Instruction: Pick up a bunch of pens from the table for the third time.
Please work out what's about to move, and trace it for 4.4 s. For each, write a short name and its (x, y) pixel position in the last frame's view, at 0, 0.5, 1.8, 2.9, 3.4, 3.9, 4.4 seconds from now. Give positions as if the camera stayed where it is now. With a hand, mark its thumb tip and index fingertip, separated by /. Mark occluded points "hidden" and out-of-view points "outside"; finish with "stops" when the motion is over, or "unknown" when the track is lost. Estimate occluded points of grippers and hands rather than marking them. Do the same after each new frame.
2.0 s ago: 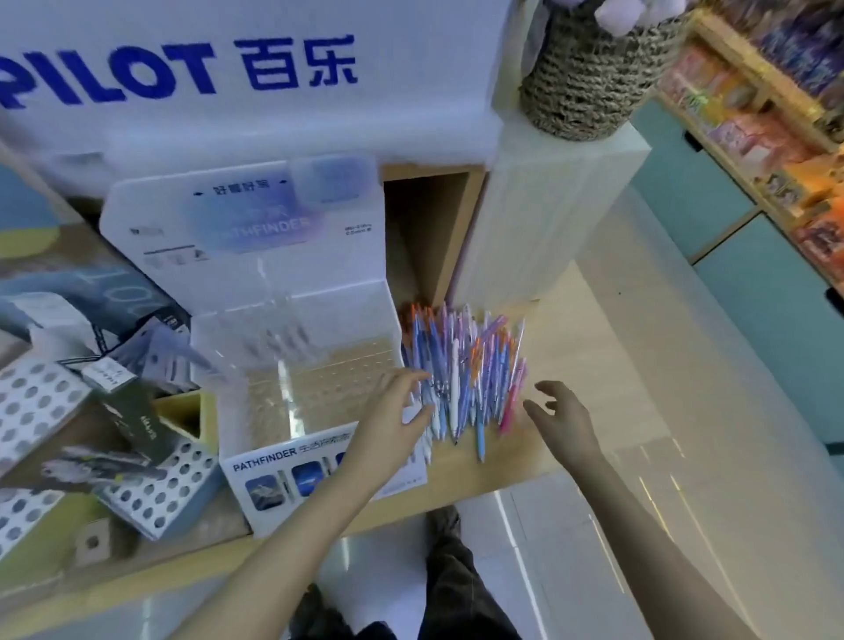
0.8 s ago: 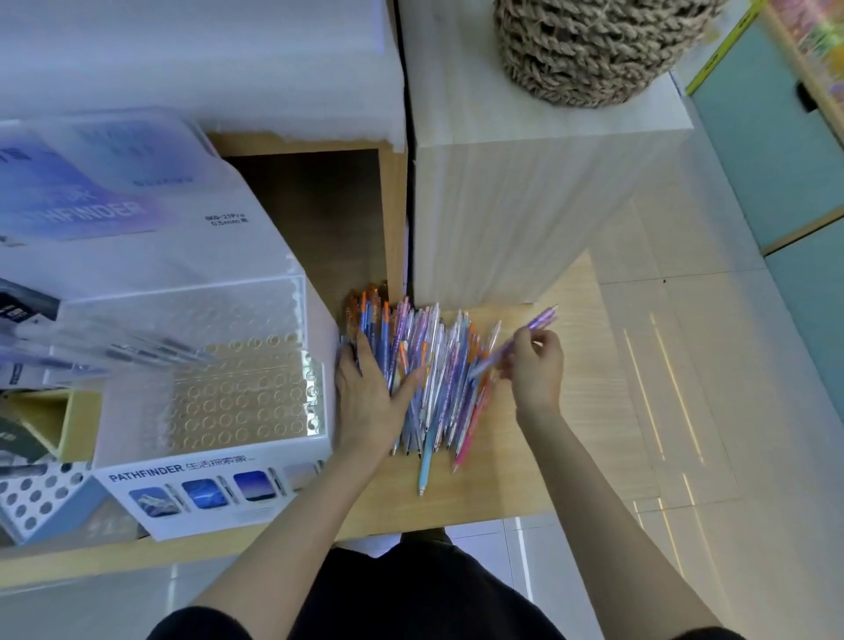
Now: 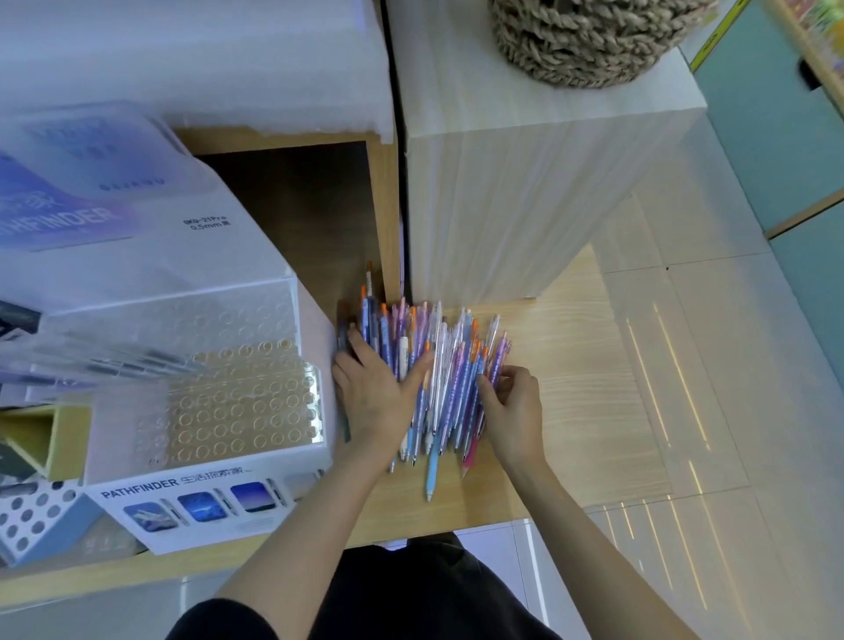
purple pen with pink top: (493, 383) (493, 381) (515, 387) (533, 414) stops
bunch of blue and white pens: (380, 369) (374, 384) (389, 406) (424, 422) (410, 425) (403, 428) (403, 432)
left hand: (428, 350)/(345, 326) (393, 346)/(356, 337) (401, 389)/(383, 394) (445, 395)/(446, 391) (446, 413)/(431, 387) (445, 419)/(435, 394) (452, 426)/(441, 409)
right hand: (483, 374)/(495, 371) (483, 374)/(494, 370) (492, 376)/(518, 352) (442, 387)/(437, 396) (421, 316)/(421, 326) (411, 316)/(390, 308) (411, 346)/(392, 337)

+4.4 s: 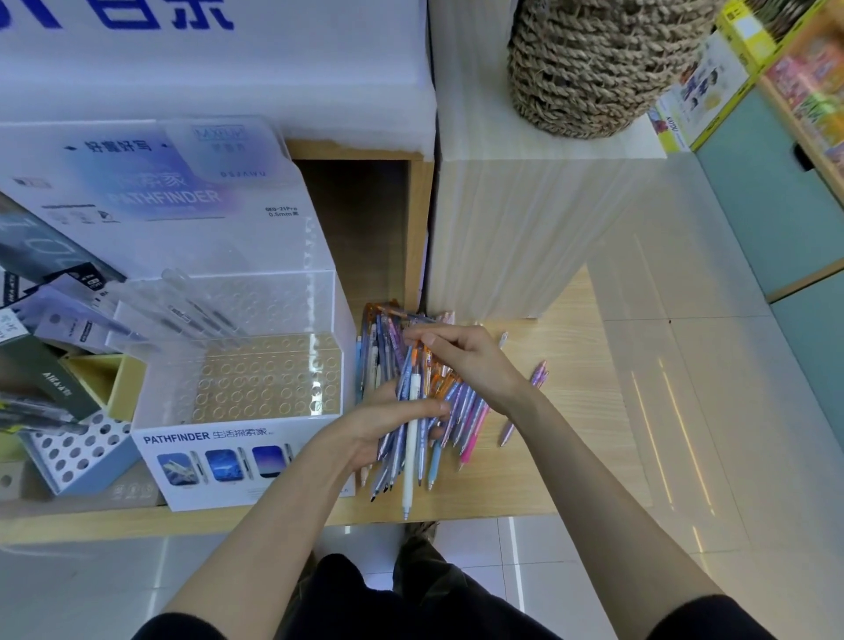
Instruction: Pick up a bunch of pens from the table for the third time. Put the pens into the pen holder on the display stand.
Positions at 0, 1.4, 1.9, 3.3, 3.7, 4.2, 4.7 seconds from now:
purple pen with pink top: (524, 402) (493, 378) (491, 360) (420, 325) outside hidden outside
bunch of blue and white pens: (407, 420) (368, 414) (379, 402) (345, 392) (36, 512) outside outside
blue pen with orange top: hidden hidden (428, 357) (398, 350) (58, 471) outside outside
left hand: (452, 410)/(444, 398) (400, 386)/(396, 379) (415, 370)/(398, 361) (384, 365)/(374, 354) (96, 468)/(72, 434) outside outside
right hand: (423, 337)/(407, 330) (478, 399)/(481, 411) (467, 356)/(466, 366) (402, 318)/(408, 330) (38, 434)/(57, 429) outside outside

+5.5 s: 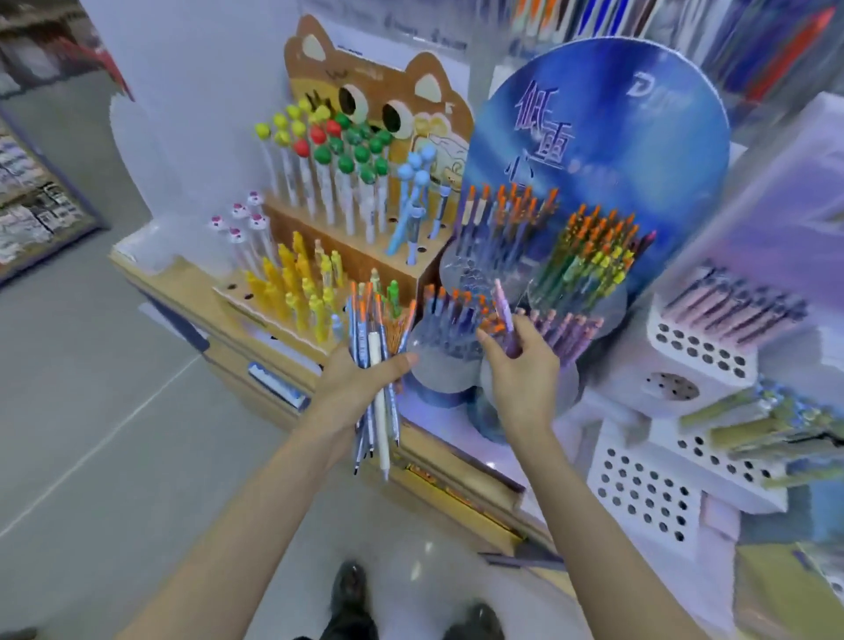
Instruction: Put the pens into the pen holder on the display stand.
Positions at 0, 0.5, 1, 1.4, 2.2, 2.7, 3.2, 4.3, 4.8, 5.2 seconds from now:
purple pen with pink top: (506, 321) (489, 323) (481, 322) (473, 311) (532, 339) (573, 353) (564, 358) (567, 347) hidden hidden
bunch of blue and white pens: (374, 379) (371, 346) (370, 339) (377, 333) (410, 333) (433, 347) (437, 349) (437, 351) (444, 360) (422, 358)
blue pen with orange top: (472, 342) (460, 337) (456, 336) (456, 322) hidden hidden hidden hidden hidden hidden
left hand: (412, 352)/(394, 361) (408, 326)/(398, 326) (406, 321)/(396, 320) (416, 312)/(406, 308) (449, 318)/(436, 316) (472, 332)/(460, 323) (477, 334)/(466, 324) (479, 335)/(468, 325) (488, 353)/(493, 342) (460, 336)/(458, 331)
right hand: (484, 330)/(495, 341) (468, 330)/(476, 333) (466, 331)/(472, 329) (453, 311)/(475, 302) (530, 344)/(523, 349) (578, 344)/(579, 347) (568, 355)/(571, 353) (559, 335)/(580, 343) (490, 315)/(491, 328) (492, 311)/(491, 327)

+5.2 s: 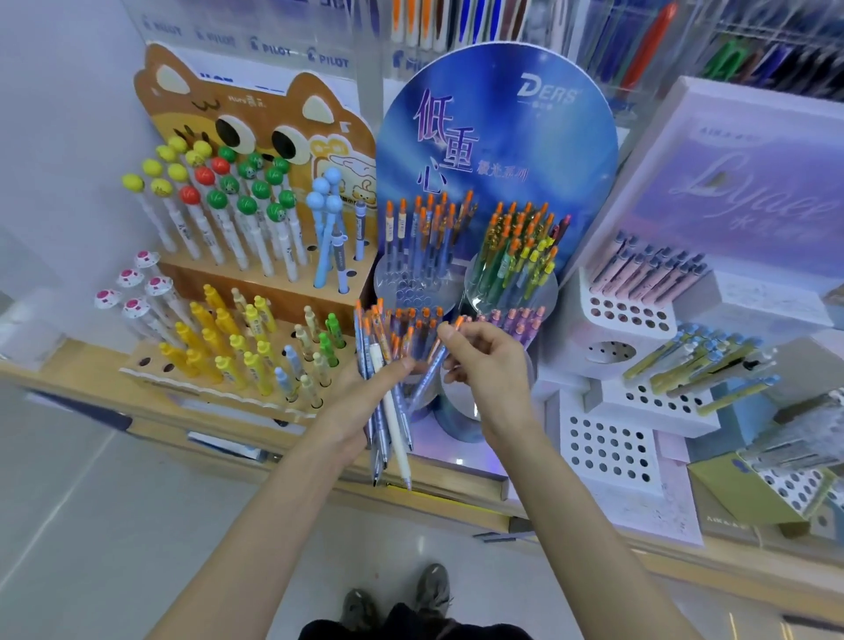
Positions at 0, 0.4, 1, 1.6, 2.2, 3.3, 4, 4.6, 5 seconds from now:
bunch of blue and white pens: (382, 391) (334, 367) (300, 353) (294, 348) (301, 359) (297, 359) (295, 362) (296, 369) (291, 370)
blue pen with orange top: (437, 363) (426, 338) (402, 348) (392, 339) hidden hidden hidden hidden hidden
blue pen with orange top: hidden hidden hidden hidden (323, 353) (387, 341) (392, 356) (386, 340) hidden
left hand: (416, 360)/(411, 351) (360, 339)/(358, 337) (333, 328)/(331, 321) (326, 323)/(324, 317) (334, 339)/(341, 331) (327, 332)/(324, 331) (327, 336)/(324, 335) (327, 343)/(330, 341) (314, 343)/(323, 341)
right hand: (441, 327)/(444, 344) (440, 305)/(445, 313) (418, 329)/(421, 334) (393, 322)/(406, 332) (336, 308)/(331, 329) (406, 323)/(401, 330) (410, 343)/(409, 357) (386, 318)/(401, 332) (325, 322)/(324, 336)

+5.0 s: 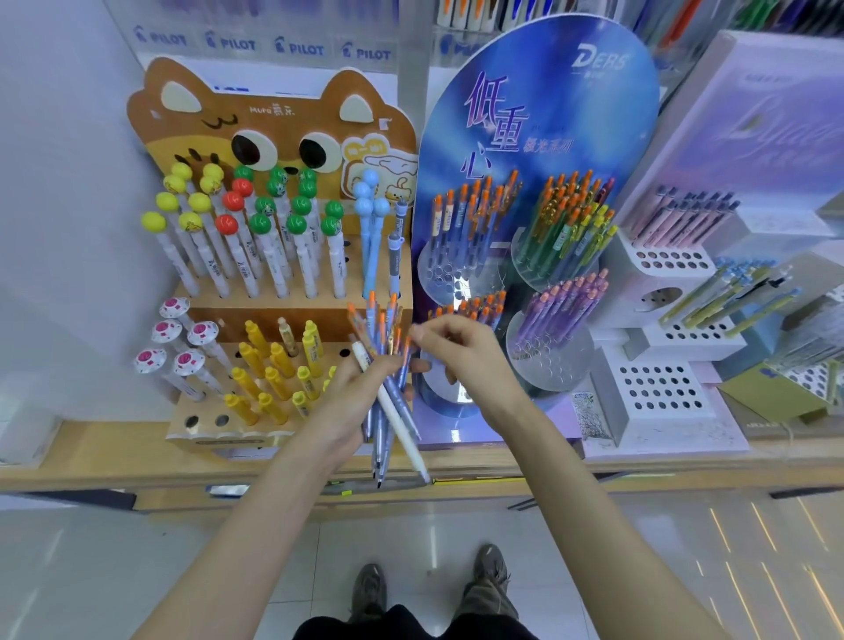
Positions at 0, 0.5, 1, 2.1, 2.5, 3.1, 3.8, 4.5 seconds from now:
bunch of blue and white pens: (384, 387) (380, 392) (374, 385) (358, 383) (359, 380) (351, 380) (352, 380) (341, 383)
blue pen with orange top: (402, 372) (414, 382) (472, 331) (450, 336) hidden hidden hidden hidden
blue pen with orange top: hidden hidden hidden hidden (375, 360) (438, 335) (450, 344) (440, 343)
left hand: (401, 354)/(408, 350) (401, 358)/(407, 352) (390, 355)/(401, 350) (383, 353)/(386, 347) (386, 351)/(391, 341) (377, 348)/(382, 344) (378, 344)/(384, 342) (369, 349)/(373, 348)
right hand: (414, 329)/(417, 344) (419, 347)/(428, 347) (500, 292)/(511, 299) (442, 320)/(460, 326) (419, 317)/(418, 323) (460, 291)/(457, 310) (464, 335)/(453, 326) (455, 333)/(446, 318)

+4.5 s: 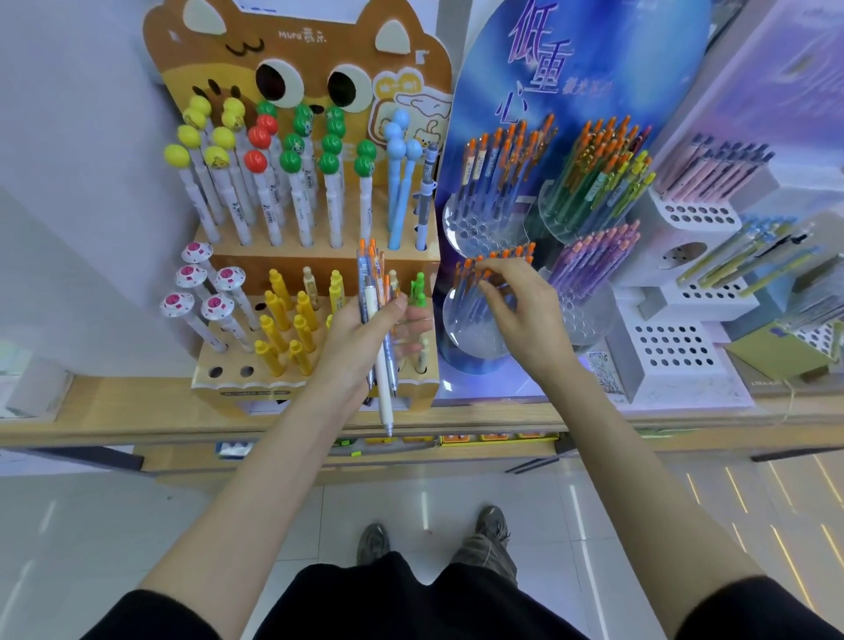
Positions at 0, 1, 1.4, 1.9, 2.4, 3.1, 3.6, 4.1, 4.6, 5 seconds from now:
bunch of blue and white pens: (376, 330) (375, 329) (384, 338) (389, 340) (417, 344) (416, 329) (422, 333) (432, 334) (420, 331) (426, 332)
blue pen with orange top: hidden hidden hidden hidden (434, 331) (536, 279) (534, 296) (516, 305) (490, 305) (488, 298)
left hand: (404, 296)/(407, 295) (404, 292)/(404, 294) (410, 309)/(420, 304) (413, 311)/(417, 307) (441, 311)/(452, 303) (431, 300)/(440, 308) (443, 298)/(446, 305) (454, 301)/(453, 306) (443, 296)/(445, 304) (440, 291)/(456, 302)
right hand: (488, 282)/(478, 268) (467, 279)/(457, 260) (461, 276)/(458, 245) (463, 281)/(460, 268) (448, 297)/(450, 301) (563, 242)/(555, 228) (557, 273)/(556, 256) (533, 290)/(528, 272) (502, 292)/(496, 278) (492, 283)/(500, 284)

